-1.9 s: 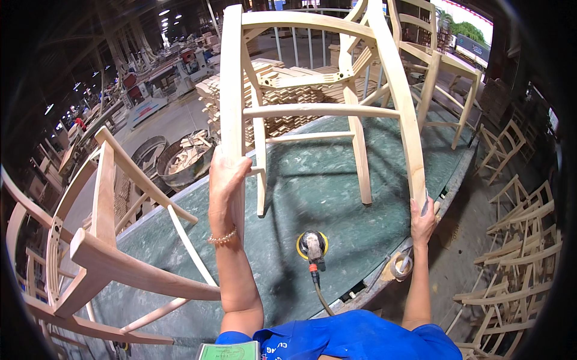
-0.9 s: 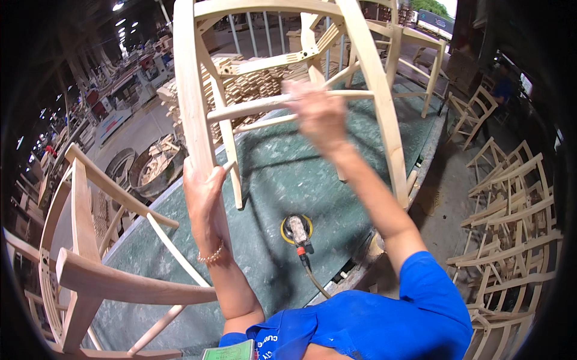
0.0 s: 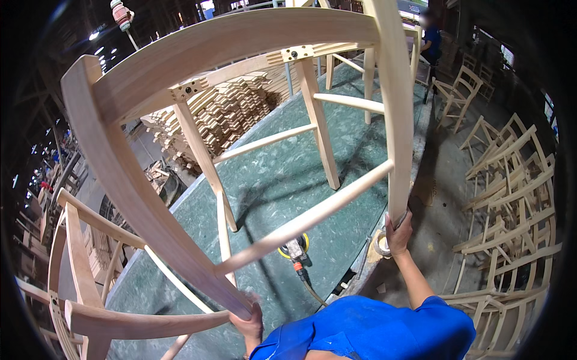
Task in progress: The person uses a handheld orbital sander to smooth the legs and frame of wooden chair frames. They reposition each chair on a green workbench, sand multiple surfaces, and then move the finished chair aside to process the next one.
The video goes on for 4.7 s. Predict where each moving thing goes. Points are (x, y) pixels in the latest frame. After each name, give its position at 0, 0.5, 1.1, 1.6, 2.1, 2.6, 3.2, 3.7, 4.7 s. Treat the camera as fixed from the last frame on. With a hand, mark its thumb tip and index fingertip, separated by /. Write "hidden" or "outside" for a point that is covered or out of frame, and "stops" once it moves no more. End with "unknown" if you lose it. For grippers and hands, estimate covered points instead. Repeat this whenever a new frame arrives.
wooden chair frame: (261, 108) (293, 120) (330, 119) (339, 109) (292, 125) (287, 125) (298, 101) (289, 105) (293, 101)
small gray sandpaper piece: (400, 220) (395, 206) hidden hidden hidden (422, 171) (420, 160) (421, 156) (426, 179)
left hand: (255, 301)/(241, 295) (372, 277)/(367, 278) (241, 193)/(220, 192) (246, 191)/(244, 191) (216, 228)/(210, 228) (233, 196)/(231, 203) (253, 231)/(243, 234) (258, 230)/(248, 233) (274, 249)/(266, 251)
right hand: (385, 214)/(404, 203) (400, 209)/(389, 209) (402, 240)/(411, 221) (413, 241)/(417, 236) (417, 186)/(420, 178) (410, 164)/(418, 161) (406, 157)/(417, 153) (405, 154)/(417, 148) (413, 176)/(424, 172)

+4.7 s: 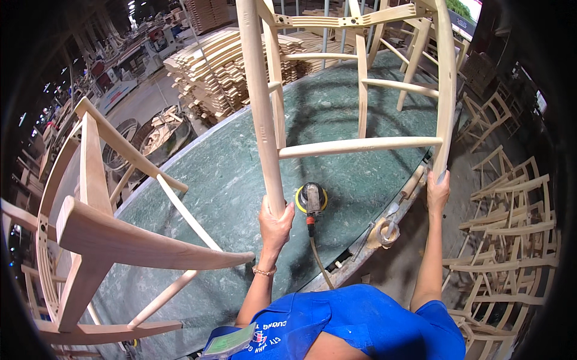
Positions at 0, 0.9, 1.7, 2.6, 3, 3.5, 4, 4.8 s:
wooden chair frame: (343, 67) (346, 54) (363, 35) (373, 49) stops
small gray sandpaper piece: (442, 176) (435, 195) (421, 209) (384, 227) (322, 270) (293, 299) (287, 297) (282, 293)
left hand: (292, 203)/(283, 204) (295, 224)/(287, 223) (361, 156)/(339, 147) (332, 209)/(330, 199) outside unknown
right hand: (432, 170)/(442, 169) (427, 186)/(440, 186) (419, 210)/(422, 211) (379, 228)/(381, 227) (316, 273)/(316, 265) (289, 302)/(287, 295) (284, 299)/(283, 293) (282, 296)/(279, 290)

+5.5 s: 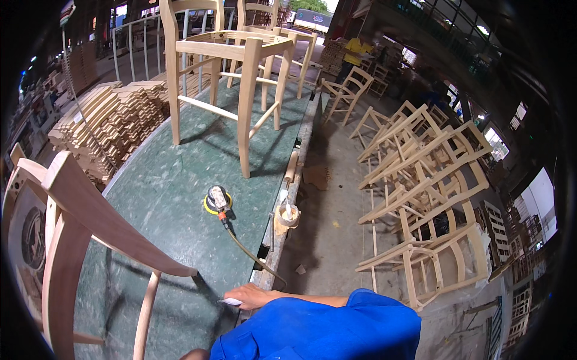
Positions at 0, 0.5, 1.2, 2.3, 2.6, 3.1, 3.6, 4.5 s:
left hand: outside outside outside outside outside outside (253, 358)/(200, 352) (231, 323)/(170, 310)
right hand: (234, 304)/(228, 300) (237, 305)/(228, 300) (238, 308)/(230, 301) (239, 309)/(236, 304) (240, 311)/(239, 304) (241, 313)/(240, 306) (244, 313)/(243, 306) (247, 312)/(245, 306)

